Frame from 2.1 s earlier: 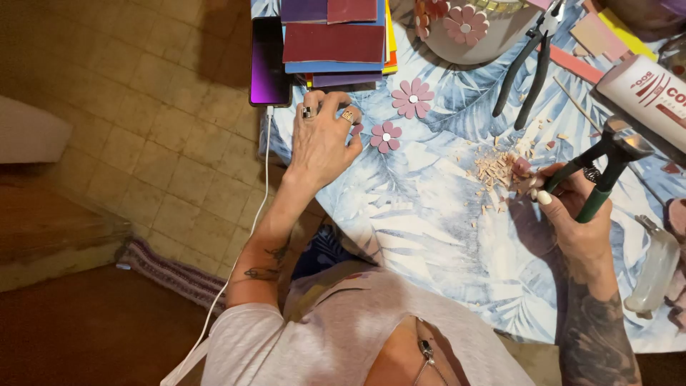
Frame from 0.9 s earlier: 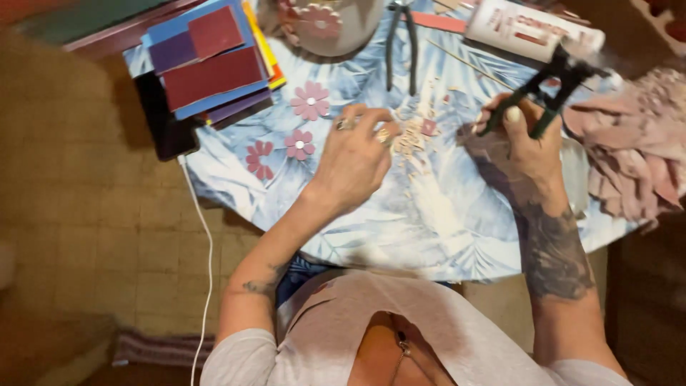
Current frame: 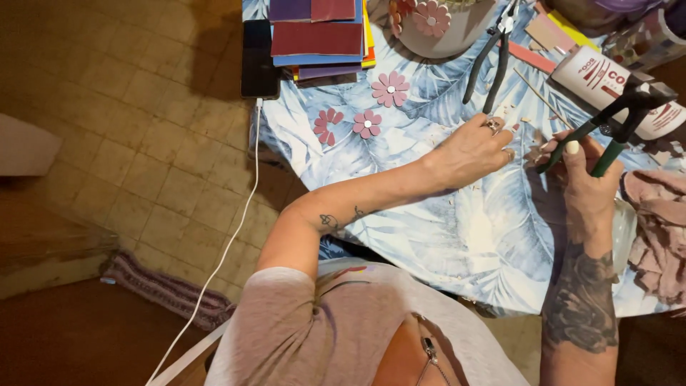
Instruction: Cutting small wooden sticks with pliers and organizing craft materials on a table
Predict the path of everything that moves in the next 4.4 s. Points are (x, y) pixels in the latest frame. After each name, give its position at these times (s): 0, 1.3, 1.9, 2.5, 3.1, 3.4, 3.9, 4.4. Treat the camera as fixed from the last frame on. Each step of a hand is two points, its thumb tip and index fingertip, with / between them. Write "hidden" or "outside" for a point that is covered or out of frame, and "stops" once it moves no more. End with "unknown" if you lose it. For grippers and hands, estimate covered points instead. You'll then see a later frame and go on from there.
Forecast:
green-handled nippers: (611, 127) (515, 140) stops
left hand: (498, 151)/(498, 157) (485, 109)/(491, 98) (487, 114)/(495, 105) (484, 116)/(490, 106) (489, 116)/(500, 105) (485, 117)/(495, 106) (483, 113)/(496, 103) (481, 119)/(489, 112)
right hand: (570, 140)/(555, 139) (531, 166)/(539, 140) (530, 163)/(541, 159) (528, 163)/(535, 141) (526, 158)/(535, 138) stops

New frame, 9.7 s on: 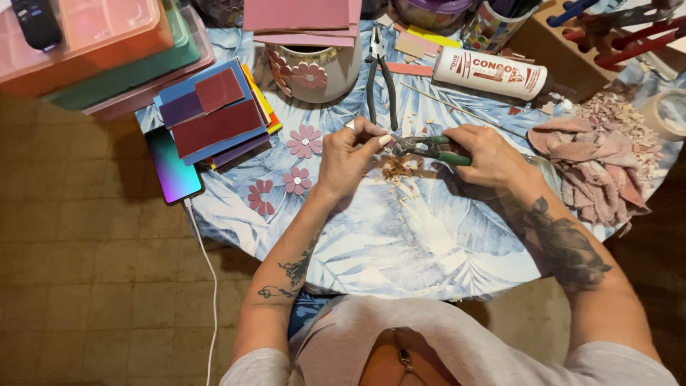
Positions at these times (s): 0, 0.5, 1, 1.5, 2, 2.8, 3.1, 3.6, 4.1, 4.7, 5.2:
green-handled nippers: (432, 148) (429, 141) (425, 136) (429, 136) (434, 141) (436, 137) (436, 144) (439, 146) stops
small pink tile piece: (391, 139) (381, 139) (377, 138) (388, 132) (384, 140) (385, 140) (386, 143) (388, 146) stops
left hand: (388, 140)/(389, 133) (370, 141)/(376, 134) (371, 137)/(375, 131) (358, 119)/(365, 128) (377, 136)/(380, 145) (371, 136)/(379, 145) (375, 137)/(382, 149) (381, 145)/(384, 155) (384, 143)/(386, 151) stops
right hand: (450, 159)/(443, 137) (453, 152)/(443, 128) (448, 147)/(438, 123) (447, 143)/(443, 129) (451, 152)/(457, 142) (460, 147)/(456, 134) (455, 157)/(457, 147) (459, 158)/(456, 144) (468, 155)/(456, 135) (465, 155)/(469, 144) (469, 160)/(468, 145)

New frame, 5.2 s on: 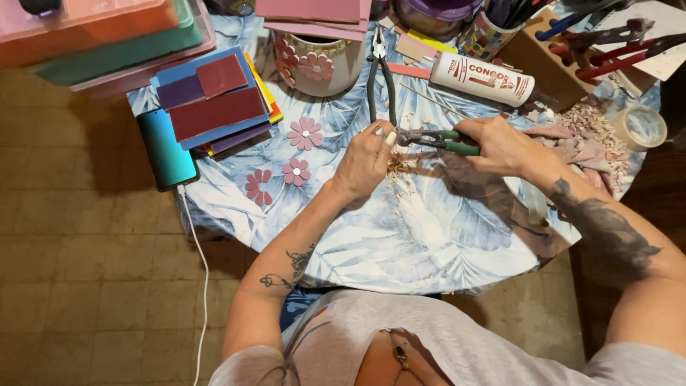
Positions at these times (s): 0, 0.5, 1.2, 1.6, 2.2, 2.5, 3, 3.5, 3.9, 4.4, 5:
green-handled nippers: (439, 140) (429, 150) (424, 154) (425, 155) (433, 154) (444, 143) (443, 143) (443, 144) (441, 143) (441, 143) (447, 154)
left hand: (389, 135)/(393, 146) (386, 128)/(389, 139) (386, 127)/(388, 140) (386, 127)/(390, 142) (391, 131)/(393, 144) (397, 141)/(398, 150) (394, 141)/(395, 152) (393, 142)/(393, 152) (390, 139)/(395, 153) (392, 135)/(391, 147) (406, 152)/(406, 147)
right hand: (464, 157)/(463, 144) (444, 172)/(442, 145) (440, 171)/(436, 149) (439, 172)/(438, 156) (444, 171)/(438, 155) (468, 158)/(455, 139) (465, 155)/(459, 143) (467, 157)/(464, 149) (464, 157)/(466, 148) (453, 173)/(459, 132) (419, 166)/(425, 139)

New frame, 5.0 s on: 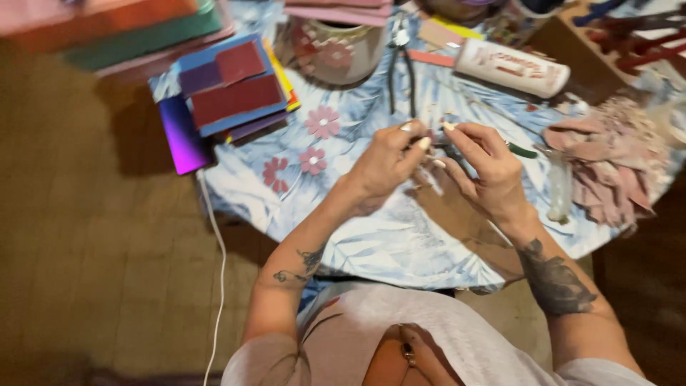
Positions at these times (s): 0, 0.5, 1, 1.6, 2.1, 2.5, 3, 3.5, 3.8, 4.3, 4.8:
small pink tile piece: (429, 135) (339, 174) (283, 180) (283, 179) (283, 179) (283, 179) (283, 179) (283, 179) (283, 179) (278, 179) (277, 178)
left hand: (428, 143)/(429, 137) (326, 199)/(327, 177) (277, 202)/(241, 177) (274, 199)/(238, 175) (271, 200)/(237, 177) (271, 201)/(239, 177) (275, 202)/(234, 172) (269, 202)/(250, 193) (268, 198)/(256, 195) (268, 199)/(256, 195) (265, 198)/(249, 187)
right hand: (441, 158)/(448, 129) (340, 169)/(337, 161) (285, 181)/(287, 174) (306, 200)/(283, 156) (313, 218)/(285, 166) (323, 211)/(295, 163) (288, 192)/(286, 175) (281, 182)/(288, 173) (280, 185)/(287, 174) (274, 191)/(281, 174) (275, 188)/(282, 172)

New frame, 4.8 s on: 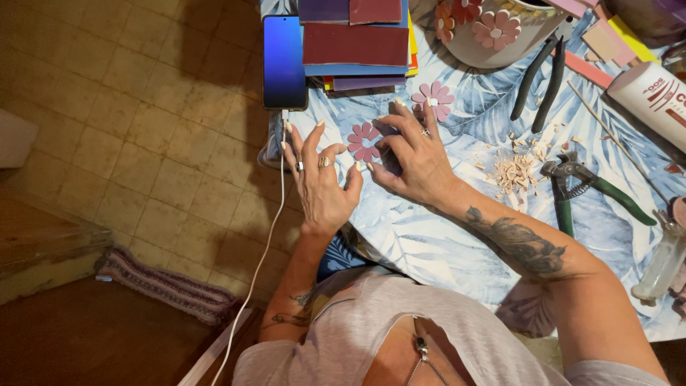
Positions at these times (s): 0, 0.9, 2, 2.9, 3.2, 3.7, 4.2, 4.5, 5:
left hand: (353, 168)/(343, 151) (361, 167)/(346, 145) (373, 163)/(346, 132) (372, 160)/(347, 125) (372, 161)/(349, 124) (371, 162)/(350, 125) (371, 164)/(344, 128) (370, 165)/(346, 131) (368, 167)/(345, 137)
right hand: (368, 162)/(382, 148) (378, 155)/(386, 148) (384, 140)/(379, 127) (380, 135)/(377, 124) (372, 137)/(369, 125) (371, 139)/(370, 124) (386, 141)/(381, 126) (387, 137)/(383, 128) (383, 155)/(386, 141)

